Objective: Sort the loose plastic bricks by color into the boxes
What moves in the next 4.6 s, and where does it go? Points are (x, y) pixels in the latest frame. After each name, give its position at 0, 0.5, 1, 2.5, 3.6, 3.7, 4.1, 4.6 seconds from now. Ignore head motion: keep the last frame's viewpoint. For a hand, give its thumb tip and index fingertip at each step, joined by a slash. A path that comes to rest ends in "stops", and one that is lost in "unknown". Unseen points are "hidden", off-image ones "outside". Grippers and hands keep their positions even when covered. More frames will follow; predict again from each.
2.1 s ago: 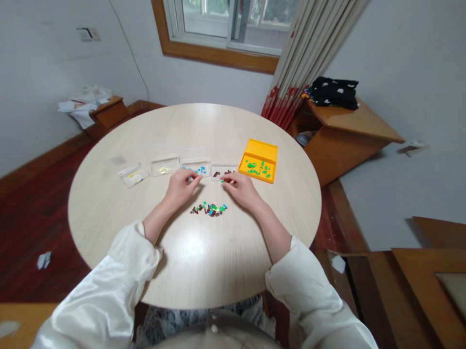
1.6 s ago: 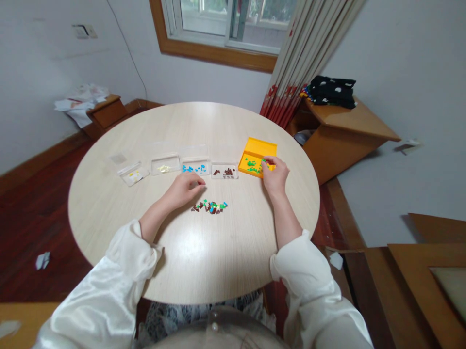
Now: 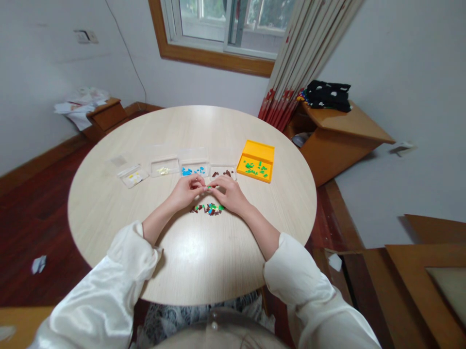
small green brick: (208, 187) (234, 169) (252, 164) hidden hidden hidden hidden hidden
small green brick: hidden hidden (215, 205) (208, 185) (234, 169) (244, 165) (258, 160) hidden
left hand: (211, 189)/(203, 188) (212, 197)/(212, 201) (214, 205)/(219, 209) (207, 184)/(207, 186) (210, 193)/(208, 197) (211, 196)/(210, 199) (212, 200)/(211, 203) (208, 190)/(208, 195)
right hand: (208, 189)/(206, 190) (235, 170)/(234, 174) (253, 164)/(251, 161) (211, 188)/(208, 182) (234, 169)/(232, 170) (244, 165)/(242, 165) (260, 161)/(256, 159) (234, 170)/(229, 169)

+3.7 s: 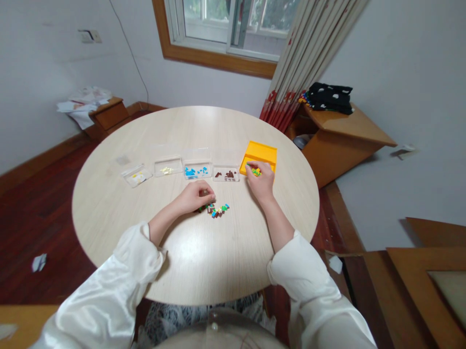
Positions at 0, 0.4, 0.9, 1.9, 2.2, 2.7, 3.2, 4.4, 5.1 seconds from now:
small green brick: (247, 166) (261, 161) hidden hidden hidden hidden hidden hidden hidden
small brown brick: hidden hidden (211, 195) (215, 183) (234, 170) hidden hidden hidden hidden
left hand: (214, 196)/(213, 199) (215, 200)/(214, 203) (211, 191)/(211, 195) (212, 186)/(210, 187) (214, 201)/(215, 204) (211, 205)/(213, 207) (214, 199)/(215, 201) (216, 188)/(214, 185) (215, 188)/(211, 182)
right hand: (248, 166)/(245, 166) (263, 162)/(259, 160) (237, 170)/(232, 170) (217, 184)/(215, 185) (234, 171)/(231, 171) (232, 172)/(228, 168) (225, 178)/(220, 174) (227, 175)/(226, 179) (221, 179)/(217, 178)

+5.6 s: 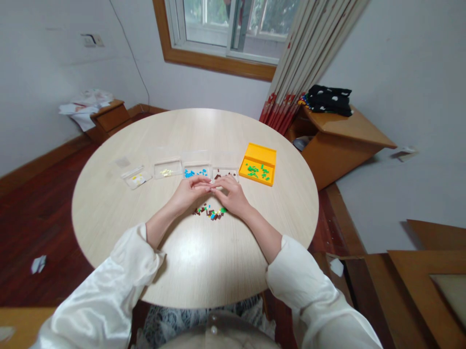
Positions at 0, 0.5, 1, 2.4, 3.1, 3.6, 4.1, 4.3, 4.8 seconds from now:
long brown brick: hidden hidden hidden hidden hidden (205, 208) (206, 203) (207, 200) (212, 188)
left hand: (214, 190)/(211, 183) (205, 201)/(207, 203) (205, 203)/(207, 205) (208, 188)/(206, 191) (206, 214)/(205, 209) (206, 211)/(205, 212) (208, 207)/(204, 209) (209, 201)/(206, 202) (211, 194)/(208, 191)
right hand: (211, 188)/(209, 190) (255, 166)/(252, 167) (254, 168)/(250, 164) (229, 176)/(225, 177) (232, 175)/(227, 171) (231, 176)/(226, 172) (232, 176)/(225, 173) (228, 178)/(222, 174) (211, 192)/(209, 191)

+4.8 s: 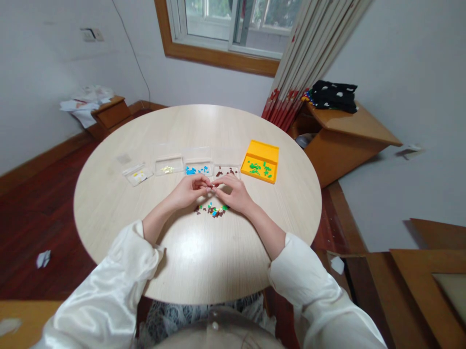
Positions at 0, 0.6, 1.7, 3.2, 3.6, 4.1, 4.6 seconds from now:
long brown brick: (213, 185) (214, 187) (234, 169) hidden hidden hidden hidden
small brown brick: hidden hidden (197, 208) (198, 203) (199, 200) (206, 186) (206, 187)
left hand: (212, 191)/(210, 188) (214, 189)/(204, 184) (198, 194)/(196, 198) (197, 205)/(198, 206) (199, 200)/(200, 203) (207, 188)/(206, 188) (209, 189)/(205, 185)
right hand: (212, 189)/(210, 188) (211, 190)/(208, 188) (235, 171)/(232, 170) (231, 175)/(227, 173) (227, 176)/(222, 175) (207, 192)/(205, 188) (206, 191)/(205, 190)

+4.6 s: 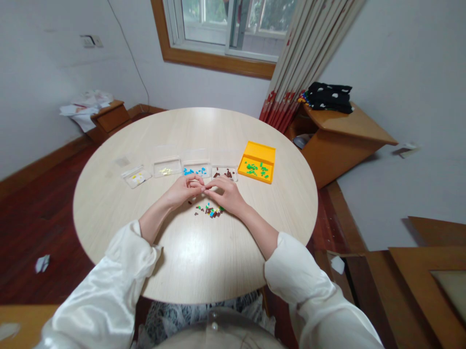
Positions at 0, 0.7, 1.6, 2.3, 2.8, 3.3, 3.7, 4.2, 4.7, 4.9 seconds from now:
small brown brick: (204, 188) (232, 168) hidden hidden hidden hidden hidden hidden hidden hidden
small brown brick: (190, 203) (190, 203) (202, 189) (213, 183) (229, 171) hidden hidden hidden hidden hidden
tiny pale yellow brick: hidden hidden hidden hidden hidden hidden hidden (199, 206) (201, 200) (201, 196)
left hand: (207, 190)/(202, 186) (191, 204)/(191, 202) (204, 191)/(201, 191) (203, 186)/(201, 189) (198, 208)/(199, 206) (196, 208)/(197, 209) (197, 206)/(197, 209) (197, 209)/(200, 209) (202, 202)/(200, 205) (202, 199)/(201, 201)
right hand: (204, 192)/(202, 191) (232, 170)/(229, 169) (210, 186)/(206, 185) (214, 184)/(212, 186) (231, 173)/(228, 174) (232, 173)/(227, 170) (229, 174)/(225, 171) (228, 174)/(223, 172) (226, 176)/(220, 174) (222, 179)/(215, 178)

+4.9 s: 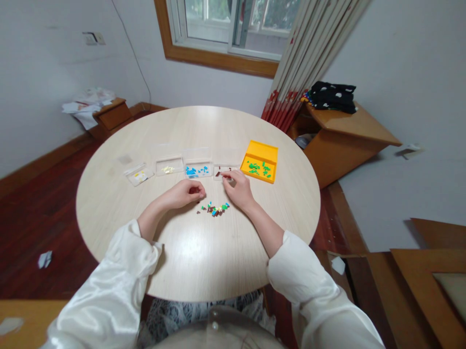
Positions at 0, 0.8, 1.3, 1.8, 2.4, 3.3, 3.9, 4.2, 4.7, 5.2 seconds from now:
tiny pale yellow brick: (203, 195) (202, 185) (139, 162) hidden hidden hidden hidden hidden hidden hidden
small brown brick: hidden (198, 202) (198, 202) (198, 201) (203, 194) (231, 168) hidden hidden hidden hidden
small brown brick: (199, 212) (199, 212) (199, 212) (199, 212) (199, 212) (199, 210) (205, 184) (206, 187) (232, 169) hidden
left hand: (204, 197)/(203, 199) (202, 186)/(201, 188) (141, 163)/(145, 165) (133, 175)/(136, 173) (188, 184)/(184, 187) (200, 212)/(199, 213) (207, 185)/(206, 189) (210, 187)/(207, 193) (205, 190)/(198, 196) (202, 211)/(205, 210)
right hand: (224, 178)/(218, 177) (211, 190)/(207, 191) (204, 197)/(200, 198) (199, 200)/(197, 202) (203, 195)/(202, 197) (233, 171)/(227, 168) (207, 187)/(203, 185) (204, 189)/(204, 190) (232, 170)/(229, 168) (232, 170)/(228, 166)

